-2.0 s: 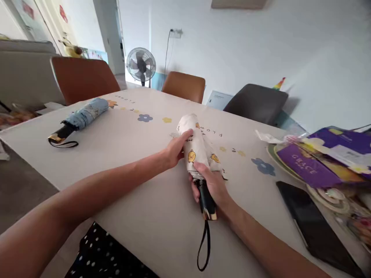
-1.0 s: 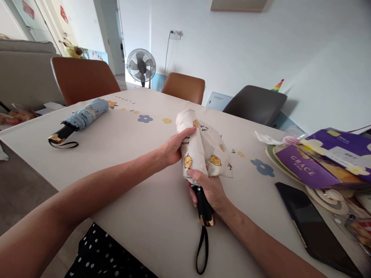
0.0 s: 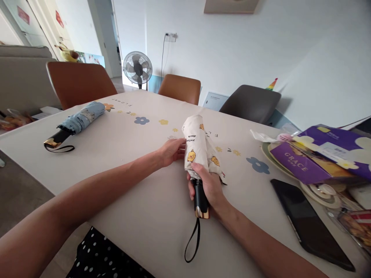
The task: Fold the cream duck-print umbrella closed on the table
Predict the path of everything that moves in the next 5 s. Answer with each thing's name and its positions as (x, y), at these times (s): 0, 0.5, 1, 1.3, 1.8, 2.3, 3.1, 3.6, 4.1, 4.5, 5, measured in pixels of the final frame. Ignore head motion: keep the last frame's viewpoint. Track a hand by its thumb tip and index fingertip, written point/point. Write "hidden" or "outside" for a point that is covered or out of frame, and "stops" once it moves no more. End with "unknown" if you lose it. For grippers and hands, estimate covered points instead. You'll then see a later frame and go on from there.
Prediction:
left hand: (190, 141)/(191, 144) (187, 133)/(186, 139) (184, 140)/(184, 137) (184, 146)/(184, 142) (184, 141)/(186, 143) (200, 142)/(188, 129) (199, 141)/(196, 140) (208, 135)/(201, 125) (229, 182)/(230, 185) (204, 141)/(201, 142) (176, 150)/(178, 150)
right hand: (192, 162)/(189, 179) (190, 163)/(189, 179) (191, 162)/(188, 179) (190, 162)/(188, 179) (193, 162)/(189, 179) (182, 168)/(185, 180) (180, 170)/(175, 175) (185, 167)/(186, 179) unknown

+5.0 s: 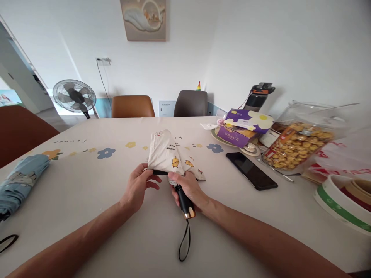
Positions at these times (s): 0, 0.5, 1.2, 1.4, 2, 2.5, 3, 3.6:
cream duck-print umbrella: (170, 164) (170, 164) (170, 165) (172, 164) (178, 165) (176, 163) (164, 159) (164, 158)
left hand: (155, 170)/(156, 168) (156, 174)/(160, 166) (155, 150)/(155, 157) (169, 154)/(164, 159) (174, 145)/(170, 134) (180, 150)/(185, 156) (168, 151)/(174, 153) (166, 150)/(173, 151)
right hand: (169, 172)/(175, 183) (173, 168)/(175, 184) (171, 170)/(174, 184) (169, 175)/(173, 183) (170, 174)/(173, 182) (171, 174)/(174, 183) (176, 165)/(176, 173) (190, 150)/(195, 152)

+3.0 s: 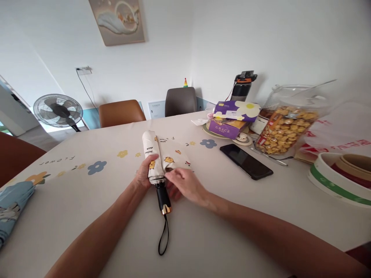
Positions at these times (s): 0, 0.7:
right hand: (168, 170)/(170, 178) (183, 151)/(188, 152)

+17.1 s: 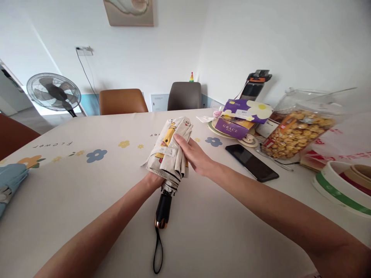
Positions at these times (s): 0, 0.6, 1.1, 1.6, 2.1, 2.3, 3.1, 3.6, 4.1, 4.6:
cream duck-print umbrella: (171, 160) (180, 155) (192, 147) (190, 148) (194, 150) (198, 151) (193, 149) (195, 154) (196, 154) (189, 160)
right hand: (176, 133)/(170, 133) (186, 130)/(179, 133) (206, 118)/(197, 122) (196, 124)/(195, 129) (201, 124)/(196, 125) (205, 121)/(197, 123) (202, 122)/(201, 128) (203, 122)/(199, 130) unknown

